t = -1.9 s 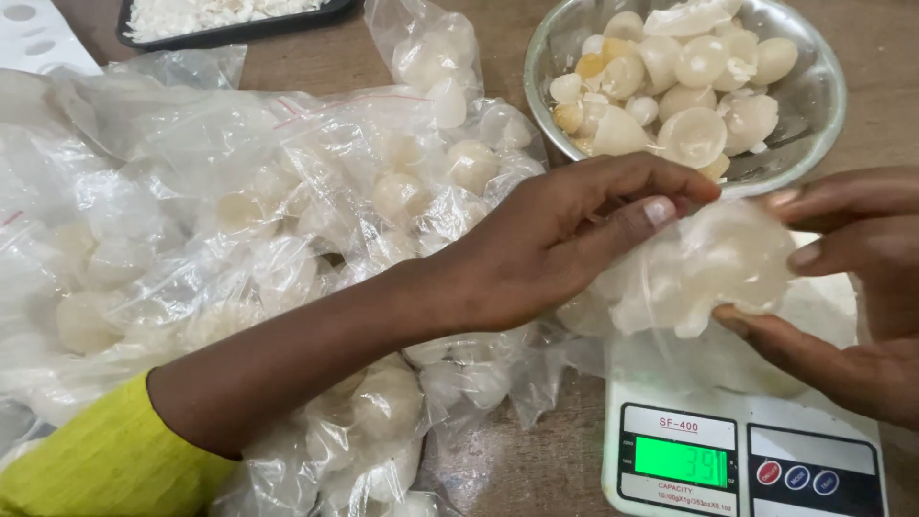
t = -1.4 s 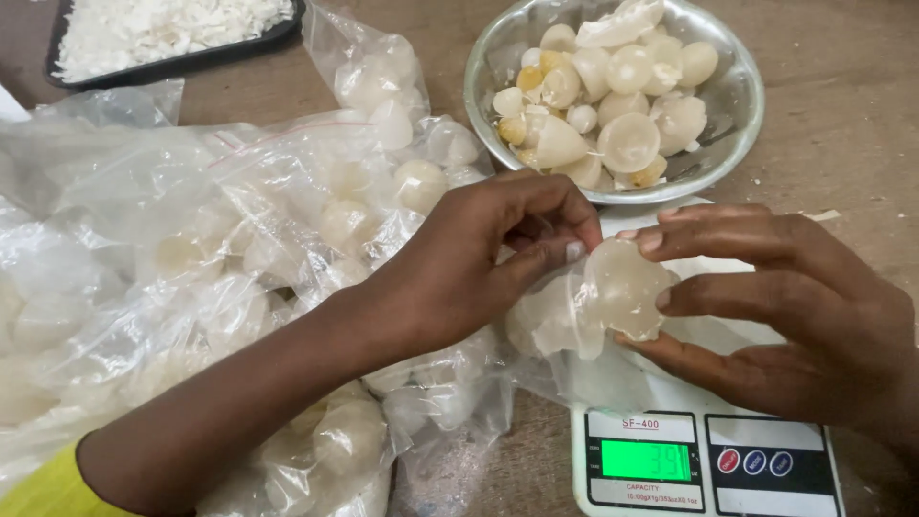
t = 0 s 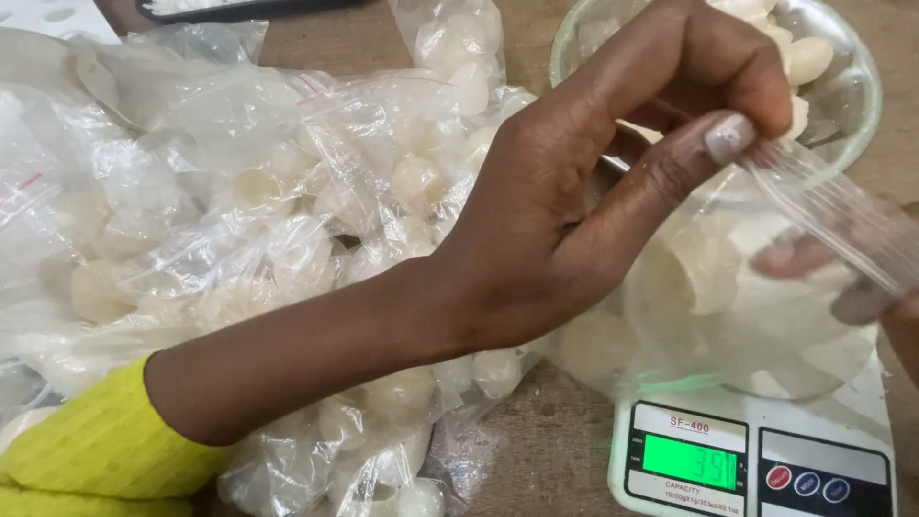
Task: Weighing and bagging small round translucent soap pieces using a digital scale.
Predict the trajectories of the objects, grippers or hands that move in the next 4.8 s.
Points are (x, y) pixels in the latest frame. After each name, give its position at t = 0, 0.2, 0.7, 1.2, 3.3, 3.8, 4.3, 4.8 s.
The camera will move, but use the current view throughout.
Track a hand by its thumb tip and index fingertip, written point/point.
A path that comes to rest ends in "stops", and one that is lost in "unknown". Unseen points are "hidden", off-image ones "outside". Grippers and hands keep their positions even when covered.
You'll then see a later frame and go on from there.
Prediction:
clear zip bag: (718, 273) (742, 277) (692, 286) (731, 307) hidden (788, 302) (765, 214) (751, 247)
fused translucent soap piece: (682, 276) (686, 302) (670, 289) (692, 311) hidden hidden hidden hidden
left hand: (672, 170)/(699, 156) (676, 166)/(700, 156) (705, 143)/(725, 142) (767, 209)/(755, 219) (759, 283)/(811, 145) (708, 244)/(701, 217) (734, 213)/(726, 87) (709, 212)/(732, 173)
right hand: (808, 260)/(815, 247) (829, 234)/(819, 234) (805, 284)/(807, 246) (727, 322)/(724, 240) unknown

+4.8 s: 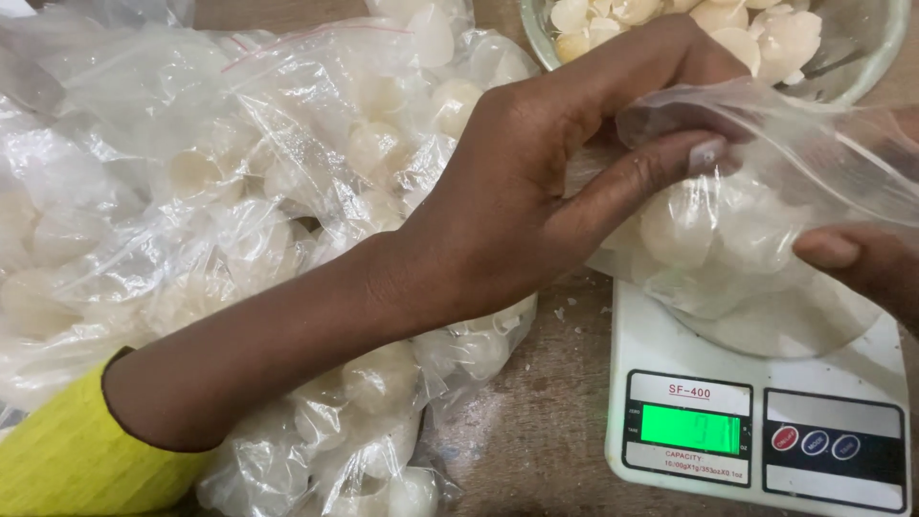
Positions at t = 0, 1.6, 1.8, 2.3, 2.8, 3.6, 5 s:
clear zip bag: (747, 201) (751, 189) (750, 188) (765, 186) (758, 197) (765, 197) (739, 159)
left hand: (696, 163)/(721, 116) (696, 296)/(697, 86) (716, 300)/(675, 56) (709, 260)/(699, 130) (702, 319)/(728, 118) (718, 323)/(725, 153) (686, 234)/(692, 118)
right hand: (788, 244)/(778, 185) (906, 209)/(856, 202) (824, 213)/(792, 202) (858, 228)/(828, 209) (752, 249)/(757, 221) (772, 269)/(771, 255) (740, 267)/(758, 239)

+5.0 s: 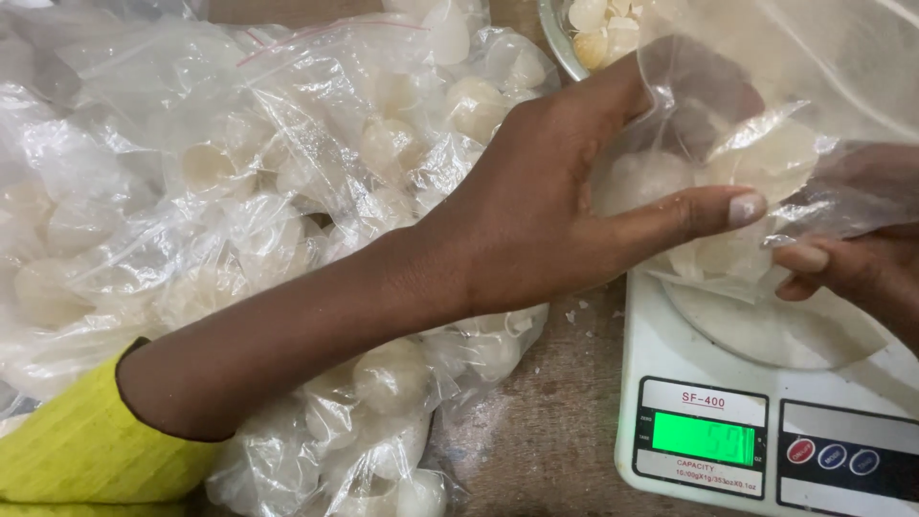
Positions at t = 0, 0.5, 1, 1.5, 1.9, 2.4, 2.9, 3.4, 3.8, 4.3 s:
clear zip bag: (761, 151) (730, 170) (711, 87) (444, 126) (413, 140) (376, 158) (339, 174) stops
oval beige soap piece: hidden hidden hidden hidden hidden hidden (778, 98) (757, 76) (889, 192) (887, 306)
left hand: (703, 225)/(712, 105) (672, 133)/(703, 43) unknown
right hand: (760, 263)/(780, 234) (847, 174)/(828, 191) (811, 46)/(803, 68) (463, 82)/outside (824, 1)/outside (820, 145)/(839, 59) outside outside outside outside

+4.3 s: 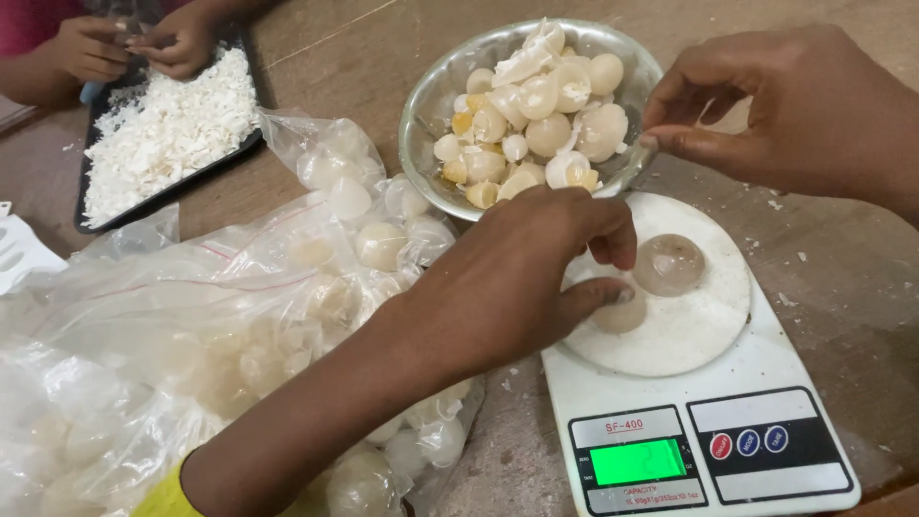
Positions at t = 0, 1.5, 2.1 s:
oval beige soap piece: (617, 307) (596, 301) (596, 301)
left hand: (621, 299)/(613, 270) (550, 195)/(519, 90) (552, 184)/(530, 88)
right hand: (659, 155)/(659, 121) (606, 115)/(611, 92) (604, 114)/(609, 94)

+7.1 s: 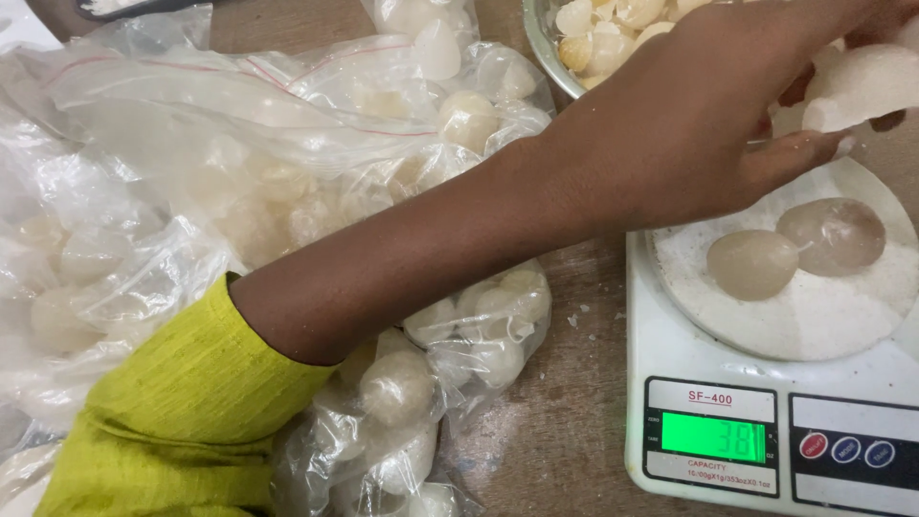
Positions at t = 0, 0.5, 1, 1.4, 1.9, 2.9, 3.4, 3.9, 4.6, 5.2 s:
fused translucent soap piece with ragged edges: (854, 89) outside outside (896, 227) (837, 241) stops
left hand: (818, 153)/(885, 18) (823, 245)/(913, 104) (789, 287)/(860, 207) (785, 274)/(814, 162) (869, 159)/(862, 52) (695, 95)/(716, 76) (698, 99)/(715, 86) (757, 86)/(753, 77) (780, 249)/(798, 131) (719, 154)/(755, 122)

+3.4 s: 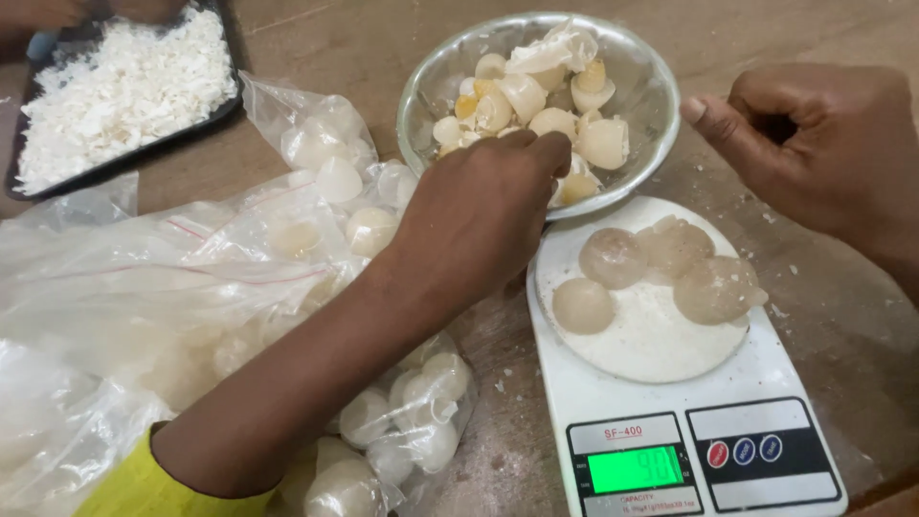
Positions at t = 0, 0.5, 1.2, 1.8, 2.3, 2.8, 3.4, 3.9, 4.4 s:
left hand: (532, 185)/(541, 174) (564, 173)/(561, 167) (618, 291)/(600, 201) (557, 224)/(577, 195) (540, 237)/(585, 201) (587, 267)/(593, 258) (572, 243)/(591, 212) unknown
right hand: (696, 120)/(741, 153) (661, 152)/(678, 183) (668, 116)/(688, 150) (651, 131)/(692, 165) (657, 129)/(689, 157) (665, 133)/(700, 164) (663, 156)/(698, 183) unknown

